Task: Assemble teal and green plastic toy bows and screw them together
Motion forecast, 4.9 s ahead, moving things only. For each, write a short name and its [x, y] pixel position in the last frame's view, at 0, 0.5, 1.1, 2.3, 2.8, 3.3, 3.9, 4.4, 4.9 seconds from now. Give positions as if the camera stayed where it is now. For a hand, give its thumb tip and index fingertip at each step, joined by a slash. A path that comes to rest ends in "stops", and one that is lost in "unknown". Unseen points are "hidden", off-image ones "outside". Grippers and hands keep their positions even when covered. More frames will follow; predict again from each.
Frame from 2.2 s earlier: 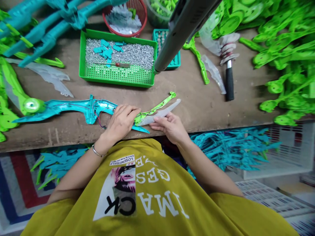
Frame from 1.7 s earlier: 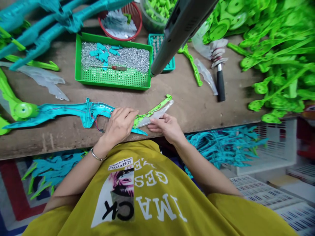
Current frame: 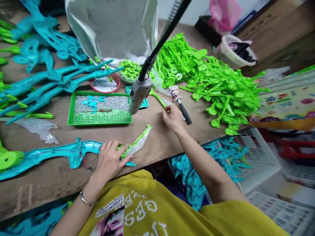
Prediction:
clear plastic blade insert: [138, 146] [139, 145] [142, 144] [142, 144] [142, 144] [142, 145] [139, 149] [143, 144] [143, 141]
green bow limb cover: [159, 99] [180, 111] [141, 142] [140, 139] [141, 139] [140, 141] [139, 142] [141, 141] [139, 138]
left hand: [130, 154]/[128, 146] [129, 152]/[127, 137] [133, 154]/[130, 143] [133, 150]/[133, 142] [132, 150]/[136, 143] [131, 152]/[135, 143] [129, 151]/[126, 137] [127, 161]/[124, 152] [122, 152]/[121, 149]
right hand: [162, 113]/[163, 112] [198, 114]/[198, 109] [153, 125]/[154, 125] [149, 126]/[150, 125] [148, 127]/[151, 126] [148, 128]/[150, 128] [140, 139]/[143, 136] [136, 146]/[139, 139] [133, 143]/[137, 140]

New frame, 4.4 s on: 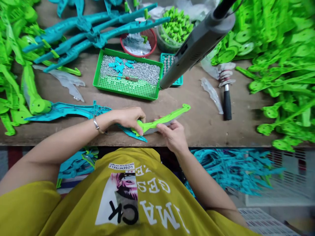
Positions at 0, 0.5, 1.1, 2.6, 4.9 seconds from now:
clear plastic blade insert: [164, 124] [167, 121] [163, 118] [159, 118] [159, 118]
green bow limb cover: [163, 120] [163, 116] [160, 115] [156, 113] [156, 113]
gray hanging electric screwdriver: [196, 47] [196, 47] [196, 47] [188, 49] hidden
left hand: [142, 135]/[141, 127] [140, 126]/[139, 122] [140, 121]/[138, 122] [133, 136]/[134, 130] [150, 131]/[140, 111]
right hand: [157, 123]/[161, 119] [154, 120]/[158, 118] [138, 127]/[142, 126] [152, 53]/[156, 54] unknown

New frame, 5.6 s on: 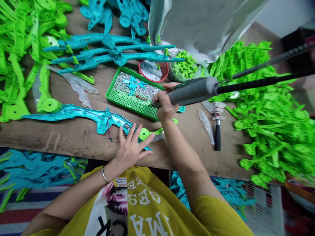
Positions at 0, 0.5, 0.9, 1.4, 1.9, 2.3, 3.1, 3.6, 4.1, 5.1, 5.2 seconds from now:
teal toy bow body: [105, 120] [105, 120] [105, 120] [105, 120] [105, 120] [105, 120] [105, 120] [105, 120] [106, 120] [132, 135] [134, 134]
clear plastic blade insert: [159, 138] [159, 138] [159, 138] [159, 138] [159, 138] [159, 138] [159, 138] [159, 138] [161, 137] [185, 144] [185, 144]
green bow limb cover: [157, 132] [157, 132] [157, 132] [157, 132] [157, 132] [157, 132] [157, 132] [157, 132] [158, 134] [184, 140] [185, 140]
gray hanging electric screwdriver: [190, 92] [228, 139] [209, 137] [215, 100] [195, 89] [231, 93] [229, 115] [236, 105] [210, 101] [213, 97] [213, 97]
left hand: [151, 151]/[153, 133] [151, 151]/[153, 136] [150, 151]/[153, 136] [151, 153]/[153, 135] [151, 152]/[153, 135] [150, 151]/[152, 135] [151, 151]/[153, 135] [151, 152]/[153, 136] [102, 136]/[103, 127] [127, 141]/[139, 133] [129, 140]/[142, 132]
right hand: [162, 91]/[165, 89] [188, 127]/[184, 134] [174, 129]/[176, 130] [184, 96]/[184, 94] [167, 88]/[166, 91] [186, 91]/[187, 94] [199, 110]/[201, 112] [197, 109]/[200, 101] [153, 124]/[152, 109] [160, 159]/[157, 151] [152, 157]/[148, 150]

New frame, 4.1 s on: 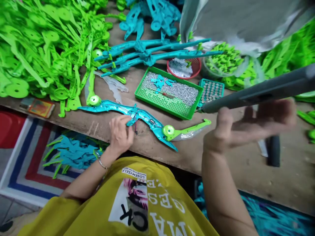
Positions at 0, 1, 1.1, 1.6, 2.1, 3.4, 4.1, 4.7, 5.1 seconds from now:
teal toy bow body: [134, 114] [158, 130] [160, 130] stops
clear plastic blade insert: [190, 134] [224, 148] [224, 148] [224, 148] [225, 146] stops
green bow limb cover: [186, 130] [222, 143] [222, 142] [224, 142] stops
gray hanging electric screwdriver: [261, 92] [267, 87] stops
thin red and black wires: [136, 127] [136, 127] [136, 127] [167, 137] [169, 135] [174, 129] [169, 127] [170, 126] [168, 124]
left hand: [130, 127]/[132, 118] [153, 134]/[165, 128] [154, 133]/[168, 128] [163, 133]/[167, 134] [155, 127]/[168, 123] [174, 131]/[170, 129] [161, 133]/[166, 129] [169, 134]/[172, 128] [165, 132]/[166, 117]
right hand: [182, 118]/[181, 104] [187, 157]/[184, 148] [178, 155]/[173, 147] [175, 144]/[173, 134] [175, 133]/[172, 130] [181, 125]/[177, 122] [174, 128]/[174, 123] [172, 125]/[172, 118] [171, 129]/[174, 116]

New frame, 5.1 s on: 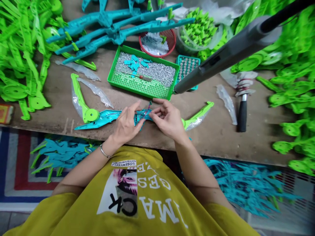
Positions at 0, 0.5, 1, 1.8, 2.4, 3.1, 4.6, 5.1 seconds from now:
thin red and black wires: [148, 110] [147, 110] [147, 110] [149, 111] [149, 114] [150, 115] [151, 117] [151, 118]
left hand: [144, 118]/[141, 103] [149, 119]/[142, 102] [139, 112]/[142, 98] [148, 114]/[147, 110] [149, 119]/[145, 117] [145, 125]/[149, 119] [145, 125]/[149, 118] [146, 128]/[149, 118]
right hand: [149, 114]/[152, 101] [147, 113]/[149, 105] [152, 117]/[149, 104] [152, 112]/[152, 109] [155, 112]/[152, 110] [157, 114]/[150, 112] [159, 117]/[155, 114] [156, 118]/[152, 115]

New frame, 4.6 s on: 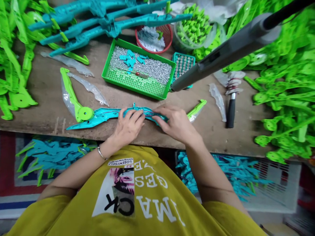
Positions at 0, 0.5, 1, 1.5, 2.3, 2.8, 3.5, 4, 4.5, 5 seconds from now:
green bow limb cover: [192, 112] [190, 114] [187, 114] [187, 114] [195, 108] [195, 112] [192, 114] [194, 113] [187, 115] [187, 116]
thin red and black wires: [148, 115] [148, 116] [145, 113] [142, 112] stops
left hand: [142, 123]/[146, 116] [142, 126]/[146, 116] [143, 126]/[146, 116] [142, 130]/[145, 120] [140, 128]/[145, 119] [143, 128]/[147, 115] [146, 127]/[147, 115] [145, 126]/[148, 115] [143, 132]/[143, 119] [137, 138]/[140, 134]
right hand: [156, 115]/[152, 112] [153, 117]/[149, 113] [149, 112]/[144, 112] [146, 110]/[144, 111] [164, 107]/[159, 99] [166, 115]/[160, 110] [164, 124]/[163, 121] [163, 125]/[160, 120] [150, 121]/[142, 119] [150, 121]/[141, 118]

